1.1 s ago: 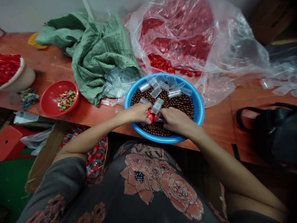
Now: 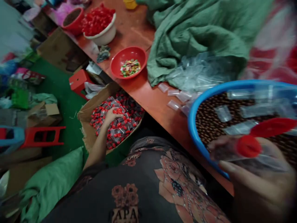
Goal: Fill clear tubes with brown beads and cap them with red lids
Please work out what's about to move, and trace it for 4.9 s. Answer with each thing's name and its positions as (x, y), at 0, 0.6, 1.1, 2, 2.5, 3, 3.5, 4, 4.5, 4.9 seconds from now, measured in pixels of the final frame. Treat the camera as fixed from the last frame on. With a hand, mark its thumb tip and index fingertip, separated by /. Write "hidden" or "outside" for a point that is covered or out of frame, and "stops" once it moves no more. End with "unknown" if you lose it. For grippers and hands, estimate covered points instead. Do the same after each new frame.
bead-filled tube with red lid: (234, 149) (137, 117) (123, 123) (141, 125) (140, 125) hidden hidden hidden hidden hidden
clear plastic tube: (224, 113) (224, 113) (224, 113) (224, 113) (224, 113) (224, 113) (227, 113) (228, 115) (220, 125) (214, 131)
left hand: (125, 115)/(120, 109) (129, 117)/(128, 110) (121, 124)/(125, 118) (140, 114)/(142, 124) (139, 114)/(144, 119) (133, 95)/(134, 97) (231, 116)/(230, 110) (243, 117)/(234, 113) (220, 133)/(233, 132) (215, 139)/(222, 136)
right hand: (219, 157)/(230, 140) (132, 123)/(134, 115) (124, 121)/(123, 109) (138, 133)/(138, 117) (140, 136)/(141, 117) outside outside (279, 93)/(282, 78) outside outside

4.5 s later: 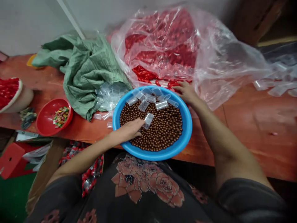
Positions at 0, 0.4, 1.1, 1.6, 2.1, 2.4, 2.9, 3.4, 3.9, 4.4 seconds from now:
clear plastic tube: (134, 130) (138, 133) (164, 131) (155, 128) (142, 131) (144, 133) (142, 139) (142, 139) (145, 140) (146, 141)
red plastic lid: hidden (222, 95) (186, 130) (176, 125) (151, 121) (151, 123) (161, 126) (150, 133) stops
left hand: (139, 134)/(144, 128) (141, 139)/(142, 133) (164, 137)/(165, 131) (154, 137)/(155, 126) (141, 135)/(146, 128) (144, 139)/(149, 132) (141, 142)/(148, 133) (144, 141)/(150, 134) (144, 137)/(150, 131) (146, 122)/(155, 135)
right hand: (172, 92)/(172, 88) (222, 102)/(217, 99) (191, 134)/(193, 126) (178, 129)/(177, 119) (155, 125)/(154, 117) (154, 128)/(155, 116) (157, 131)/(162, 120) (153, 137)/(151, 132) (142, 152)/(147, 132) (142, 149)/(147, 136)

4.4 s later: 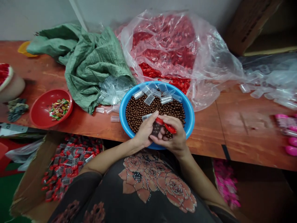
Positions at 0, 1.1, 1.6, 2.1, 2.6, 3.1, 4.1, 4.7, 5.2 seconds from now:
clear plastic tube: (156, 129) (152, 128) (154, 130) (154, 127) (156, 126) (144, 121) (136, 125) stops
red plastic lid: (160, 121) (154, 118) (155, 122) (158, 117) (157, 119) (145, 116) hidden hidden hidden
clear plastic tube: (147, 117) (147, 117) (147, 117) (147, 117) (147, 117) (147, 117) (145, 116) (163, 115) (163, 117)
left hand: (158, 110)/(165, 123) (151, 108)/(157, 123) (157, 113)/(158, 124) (158, 117)/(159, 110) (162, 128)/(159, 109) (150, 122)/(151, 113) (149, 120)/(149, 116) (165, 120)/(163, 117) (168, 119)/(164, 119)
right hand: (151, 136)/(162, 121) (150, 134)/(155, 113) (148, 136)/(154, 118) (153, 131)/(158, 114) (152, 131)/(156, 117) (155, 131)/(158, 111) (165, 106)/(162, 103) (179, 94)/(179, 91) (183, 92)/(183, 91)

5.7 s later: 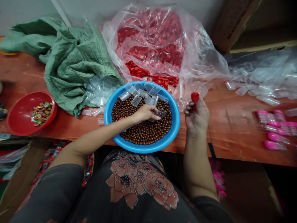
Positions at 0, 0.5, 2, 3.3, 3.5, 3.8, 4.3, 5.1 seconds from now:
clear plastic tube: (161, 114) (149, 117) (159, 116) (139, 119) (140, 119) (140, 123) (139, 124) (138, 118)
red plastic lid: (195, 98) (176, 109) (186, 120) (143, 111) (144, 114) (143, 118) (143, 119) (132, 127)
left hand: (160, 119)/(159, 115) (147, 122)/(149, 117) (157, 121)/(157, 115) (138, 126)/(141, 115) (139, 127)/(143, 116) (140, 130)/(145, 120) (140, 129)/(145, 121) (139, 123)/(143, 114)
right hand: (198, 99)/(195, 99) (176, 113)/(175, 108) (189, 119)/(188, 113) (148, 118)/(148, 110) (145, 123)/(147, 108) (146, 123)/(147, 111) (149, 117)/(145, 115) (140, 128)/(133, 122)

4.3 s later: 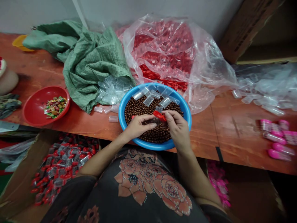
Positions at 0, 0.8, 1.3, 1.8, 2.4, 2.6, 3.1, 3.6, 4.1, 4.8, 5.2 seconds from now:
clear plastic tube: (155, 120) (155, 115) (156, 112) (157, 118) (159, 121) (158, 122) (156, 123) (150, 128) (151, 124) (153, 119) (152, 118)
red plastic lid: (160, 116) (150, 122) (149, 119) (162, 109) (163, 116) (162, 117) (158, 113) (151, 120) (152, 115) (156, 111) (155, 110)
left hand: (157, 125)/(161, 118) (157, 119)/(159, 111) (156, 115)/(157, 106) (161, 122)/(163, 114) (162, 125)/(167, 119) (160, 125)/(167, 120) (153, 114)/(160, 117) (149, 110)/(161, 114) (152, 110)/(162, 113) (152, 107)/(165, 111) (152, 102)/(161, 106)
right hand: (166, 113)/(161, 112) (157, 124)/(152, 117) (152, 128)/(150, 118) (164, 114)/(164, 105) (167, 122)/(163, 113) (166, 124)/(162, 113) (153, 128)/(159, 111) (150, 133)/(153, 116) (151, 131)/(153, 112) (150, 125)/(155, 112) (149, 122)/(156, 110)

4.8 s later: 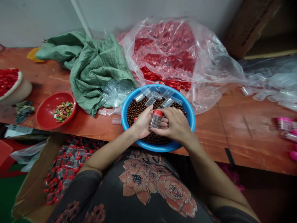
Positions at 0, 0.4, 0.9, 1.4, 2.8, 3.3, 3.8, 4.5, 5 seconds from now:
clear plastic tube: (155, 121) (155, 119) (150, 125) (145, 130) (145, 130) (145, 130) (145, 130) hidden hidden
red plastic lid: (158, 113) (157, 112) (152, 118) (148, 124) (148, 124) (148, 124) (148, 124) hidden hidden
clear plastic tube: hidden hidden hidden (156, 114) (161, 115) (152, 109) (150, 108) (160, 121) (157, 123)
red plastic lid: hidden hidden hidden hidden hidden (203, 105) (203, 112) (170, 115) (162, 118)
left hand: (153, 109)/(167, 112) (152, 104)/(162, 107) (150, 120)/(154, 122) (156, 117)/(157, 114) (163, 121)/(164, 113) (156, 116)/(155, 106) (151, 111)/(153, 105) (162, 126)/(163, 119) (160, 126)/(163, 118)
right hand: (152, 127)/(156, 114) (151, 124)/(158, 111) (196, 95)/(191, 92) (180, 96)/(177, 98) unknown

